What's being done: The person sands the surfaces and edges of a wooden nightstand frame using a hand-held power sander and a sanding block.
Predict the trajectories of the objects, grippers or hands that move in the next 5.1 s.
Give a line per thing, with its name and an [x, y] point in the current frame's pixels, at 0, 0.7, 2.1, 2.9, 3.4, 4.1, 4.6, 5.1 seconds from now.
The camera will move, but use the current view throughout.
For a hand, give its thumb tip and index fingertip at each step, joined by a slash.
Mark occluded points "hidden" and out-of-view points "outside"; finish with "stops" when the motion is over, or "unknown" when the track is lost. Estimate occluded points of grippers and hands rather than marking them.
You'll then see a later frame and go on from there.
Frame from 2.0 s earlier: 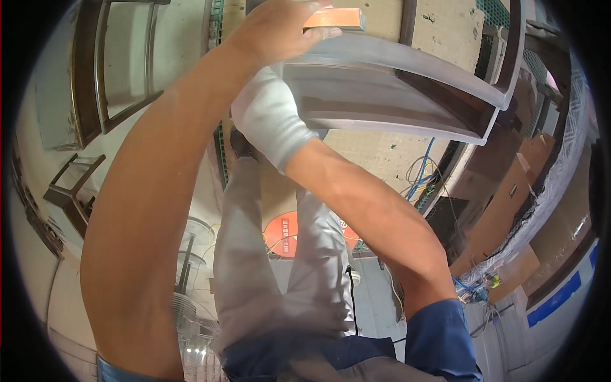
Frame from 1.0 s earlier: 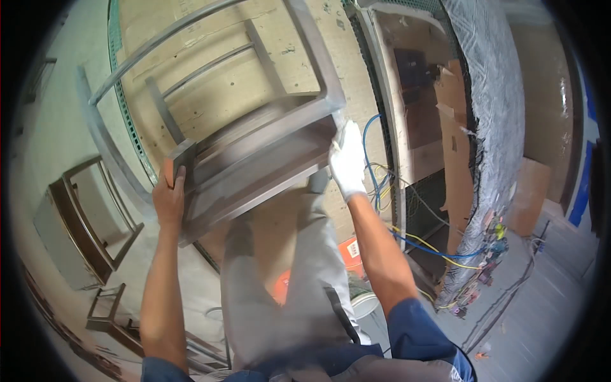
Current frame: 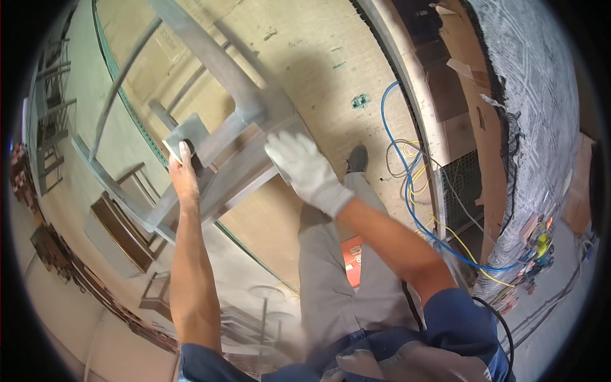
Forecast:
wooden nightstand frame: [200, 134] [201, 156] stops
orange sanding block: [186, 138] [399, 210] [279, 300] [270, 294] [252, 283] [261, 258] [265, 254] [270, 263]
gray sanding sponge with pale edges: [281, 162] hidden hidden hidden hidden [255, 254] [258, 233] [261, 245]
orange air blow gun with blue hose: hidden [565, 240] [248, 165] [231, 248] [316, 207] [303, 289] [313, 267] [277, 173]
left hand: [183, 144]/[187, 146] [400, 221]/[395, 223] [279, 299]/[280, 299] [270, 295]/[264, 290] [251, 284]/[246, 276] [252, 256]/[255, 251] [259, 256]/[262, 244] [273, 264]/[266, 252]
right hand: [293, 169]/[273, 149] [507, 247]/[508, 236] [250, 195]/[273, 189] [239, 261]/[251, 252] [327, 219]/[346, 218] [320, 288]/[330, 291] [327, 266]/[342, 256] [278, 197]/[302, 199]

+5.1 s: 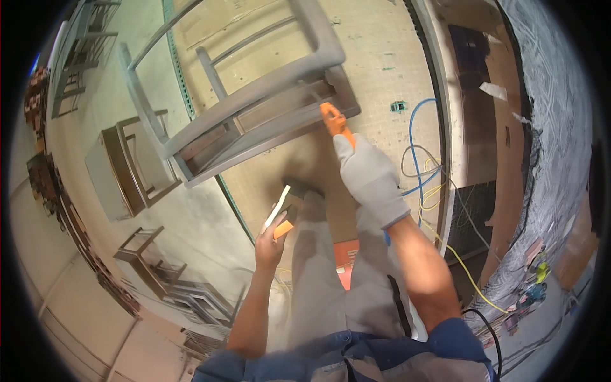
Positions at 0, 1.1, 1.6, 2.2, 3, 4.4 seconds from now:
wooden nightstand frame: [243, 95] [243, 95] [243, 95] [243, 95] [243, 95] [269, 100]
orange sanding block: [284, 226] [269, 267] [226, 234] [467, 233] [544, 226] hidden
gray sanding sponge with pale edges: [280, 204] [263, 261] [216, 223] [475, 216] hidden [356, 51]
orange air blow gun with blue hose: [335, 122] [505, 275] [452, 291] [542, 307] hidden hidden
left hand: [287, 229]/[284, 214] [272, 271]/[268, 267] [232, 235]/[231, 230] [469, 236]/[463, 209] [540, 239]/[545, 221] [270, 111]/[269, 133]
right hand: [336, 139]/[353, 153] [473, 229]/[466, 193] [449, 281]/[439, 280] [544, 307]/[542, 302] [531, 244]/[545, 231] [344, 57]/[352, 45]

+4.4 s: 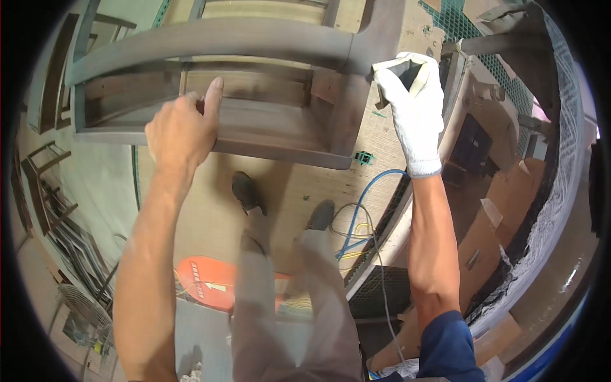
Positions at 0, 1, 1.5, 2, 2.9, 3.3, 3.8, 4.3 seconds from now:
wooden nightstand frame: [229, 67] [235, 55] [226, 46] [227, 52] outside outside outside outside
gray sanding sponge with pale edges: [398, 76] [394, 81] [313, 187] [205, 233] [244, 197] [245, 148] [295, 0] outside
left hand: [218, 83]/[201, 113] [251, 96]/[235, 116] [269, 139]/[250, 135] [139, 150]/[141, 143] [124, 133]/[120, 133] [136, 137]/[137, 134] [143, 143]/[141, 144] [130, 10]/[134, 13]
right hand: [378, 71]/[398, 65] [375, 88]/[397, 71] [299, 198]/[312, 181] [208, 215]/[211, 207] [249, 195]/[236, 202] [245, 167]/[261, 132] [303, 142]/[305, 138] outside

